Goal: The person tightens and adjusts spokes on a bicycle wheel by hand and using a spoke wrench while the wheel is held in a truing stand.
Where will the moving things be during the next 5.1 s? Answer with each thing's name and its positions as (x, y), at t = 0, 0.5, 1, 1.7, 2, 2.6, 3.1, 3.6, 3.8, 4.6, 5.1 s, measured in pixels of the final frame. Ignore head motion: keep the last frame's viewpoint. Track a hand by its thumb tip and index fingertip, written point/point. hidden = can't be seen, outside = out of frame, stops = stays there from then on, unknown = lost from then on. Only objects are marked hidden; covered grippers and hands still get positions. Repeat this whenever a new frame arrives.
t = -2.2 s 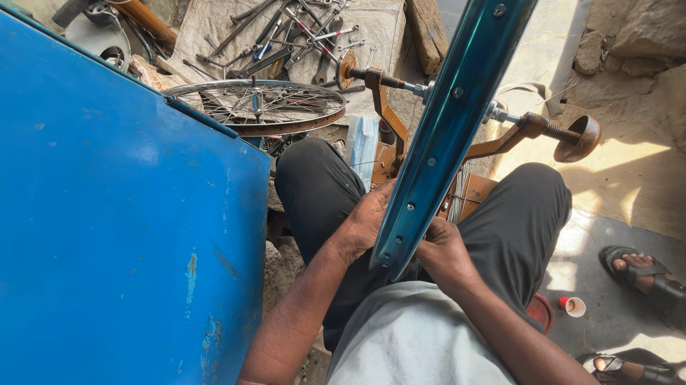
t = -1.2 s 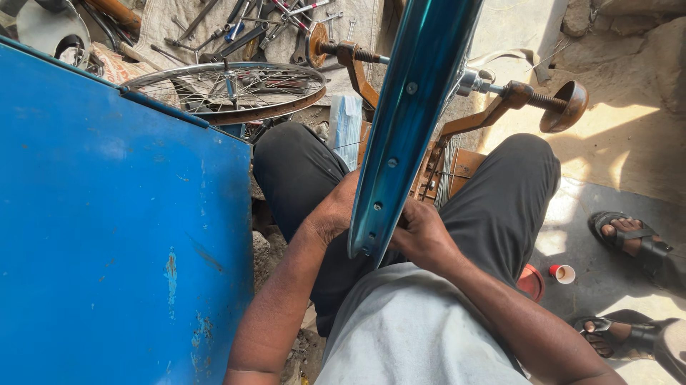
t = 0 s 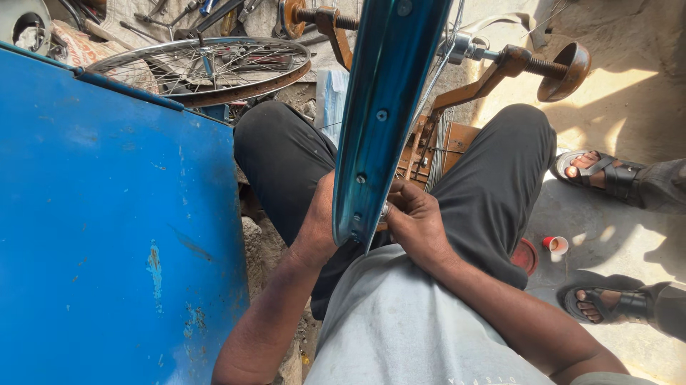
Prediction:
blue-rimmed bicycle wheel: (391, 102) (366, 97) (385, 88) (381, 98) (373, 103) (372, 107) (369, 107) (375, 108) (382, 109) (383, 102) (364, 113)
round metal spoke wrench: (384, 209) (372, 212) (374, 211) (376, 210) hidden hidden hidden hidden hidden (412, 169) (441, 191)
left hand: (377, 190)/(374, 183) (320, 198)/(319, 138) (404, 228)/(324, 166) (401, 230)/(328, 174) (387, 240)/(321, 201) (381, 245)/(323, 225) (381, 248)/(325, 234) (386, 266)/(329, 224) (369, 281)/(347, 192) (237, 203)/(347, 66) (271, 199)/(286, 180)
right hand: (376, 199)/(373, 190) (377, 207)/(364, 198) (388, 225)/(379, 168) (371, 216)/(375, 191) (366, 214)/(377, 193) (373, 198)/(372, 195) (367, 192)/(381, 206) (376, 201)/(382, 201) (380, 194)/(388, 200) (420, 177)/(415, 152) (448, 190)/(439, 180)

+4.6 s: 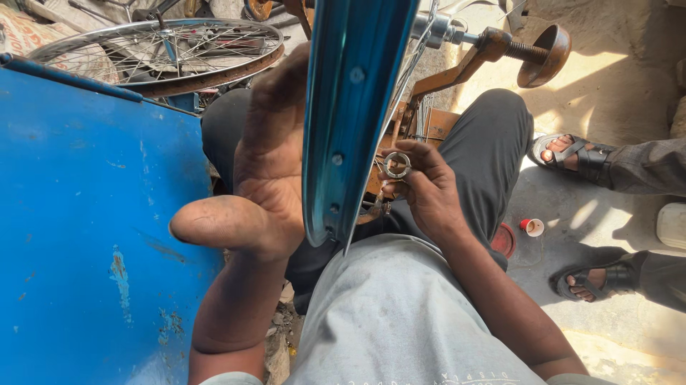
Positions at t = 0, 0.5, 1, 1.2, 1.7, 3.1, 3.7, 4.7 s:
blue-rimmed bicycle wheel: (356, 107) (343, 110) (329, 112) (329, 114) (334, 112) (344, 109) (349, 106) (369, 104)
round metal spoke wrench: (397, 165) (428, 185) (405, 210) (413, 202) (404, 210) (400, 178) (366, 207) (406, 178)
left hand: (192, 236)/(313, 69) (247, 208)/(264, 185) (330, 235)/(320, 230) (324, 214)/(318, 204) (330, 208)/(312, 178) (349, 249)/(332, 231) (334, 216)/(347, 180) (361, 216)/(347, 164)
right hand: (405, 173)/(399, 147) (435, 183)/(425, 173) (414, 209)/(391, 200) (416, 199)/(397, 193) (405, 205)/(394, 199) (406, 180)/(402, 166) (362, 184)/(357, 173) (362, 188)/(357, 186)

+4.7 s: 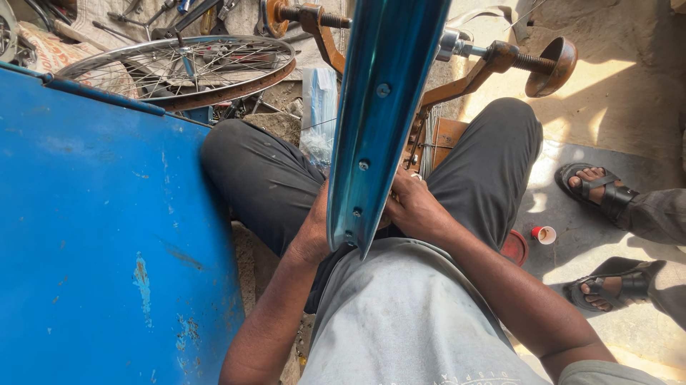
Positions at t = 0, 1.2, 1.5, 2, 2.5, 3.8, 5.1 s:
blue-rimmed bicycle wheel: (381, 107) (362, 112) (372, 113) (373, 112) (369, 110) (376, 115) (371, 103)
round metal spoke wrench: (416, 178) (375, 204) (381, 199) (391, 191) (400, 182) hidden (426, 164)
left hand: (374, 213)/(359, 164) (351, 163)/(364, 169) (373, 193)/(364, 153) (372, 195)/(364, 143) (362, 195)/(360, 151) (373, 191)/(369, 141) (283, 187)/(331, 118)
right hand: (374, 188)/(369, 186) (368, 198)/(363, 195) (378, 216)/(359, 214) (361, 205)/(360, 203) (399, 174)/(400, 169) (376, 210)/(370, 213) (435, 168)/(432, 150)

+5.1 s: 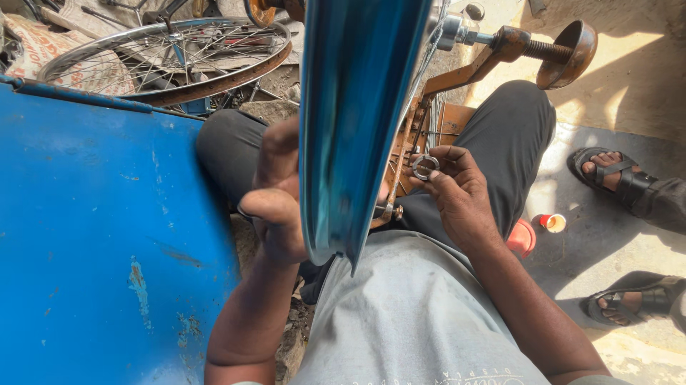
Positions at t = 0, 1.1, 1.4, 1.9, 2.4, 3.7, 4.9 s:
blue-rimmed bicycle wheel: (359, 118) (354, 116) (350, 116) (341, 117) (342, 117) (356, 113) (370, 119)
round metal spoke wrench: (424, 167) (431, 177) (431, 178) (435, 178) (434, 179) (407, 160) hidden
left hand: (265, 213)/(316, 133) (297, 186)/(313, 185) (312, 199)/(321, 188) (326, 237)/(318, 212) (346, 238)/(342, 230) (350, 238)/(361, 201) (355, 239)/(355, 171)
right hand: (435, 172)/(431, 152) (439, 172)/(432, 165) (440, 173)/(433, 165) (443, 172)/(437, 165) (442, 173)/(436, 164) (371, 200)/(366, 179) (377, 209)/(370, 219)

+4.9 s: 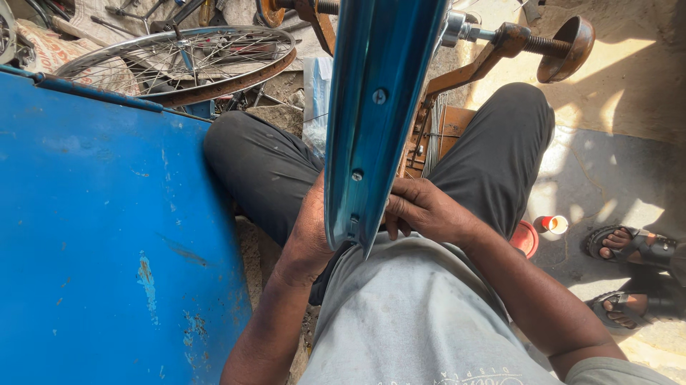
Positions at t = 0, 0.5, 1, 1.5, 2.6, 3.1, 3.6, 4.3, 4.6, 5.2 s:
blue-rimmed bicycle wheel: (377, 107) (372, 105) (375, 108) (369, 107) (365, 105) (360, 111) (352, 109) (376, 112) (375, 112) (384, 112)
round metal spoke wrench: hidden hidden hidden hidden hidden (420, 175) (425, 157) (428, 155) (425, 153) hidden
left hand: (365, 220)/(362, 159) (358, 214)/(360, 164) (368, 212)/(361, 165) (365, 211)/(365, 189) (355, 204)/(323, 168) (360, 216)/(373, 188) (354, 200)/(335, 152) (369, 186)/(374, 171) stops
right hand: (383, 198)/(375, 209) (382, 202)/(365, 188) (370, 191)/(375, 188) (372, 196)/(367, 189) (353, 205)/(359, 199) (422, 177)/(415, 164) (389, 164)/(384, 154) (390, 171)/(387, 166) (394, 179)/(389, 160) (384, 179)/(378, 174)

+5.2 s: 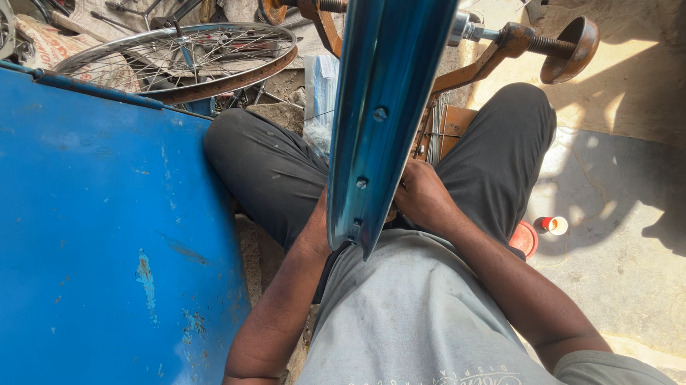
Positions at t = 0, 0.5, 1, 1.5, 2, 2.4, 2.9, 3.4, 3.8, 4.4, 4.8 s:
blue-rimmed bicycle wheel: (384, 112) (386, 113) (388, 112) (385, 110) (379, 102) (377, 98) (368, 94) (376, 97) (369, 104) (376, 109) (379, 108)
left hand: (371, 190)/(375, 169) (374, 197)/(372, 164) (383, 201)/(375, 161) (371, 189)/(372, 164) (355, 191)/(371, 168) (381, 194)/(380, 165) (354, 190)/(363, 180) (371, 196)/(367, 175) (351, 185)/(353, 169) (365, 196)/(360, 170) (362, 173)/(363, 136)
right hand: (383, 179)/(378, 174) (383, 181)/(380, 178) (382, 179)/(381, 176) (382, 172)/(380, 172) (385, 185)/(377, 175) (380, 198)/(369, 173) (371, 185)/(372, 168) (382, 204)/(369, 153) (376, 184)/(383, 147) (374, 178)/(377, 166) (404, 159)/(405, 153)

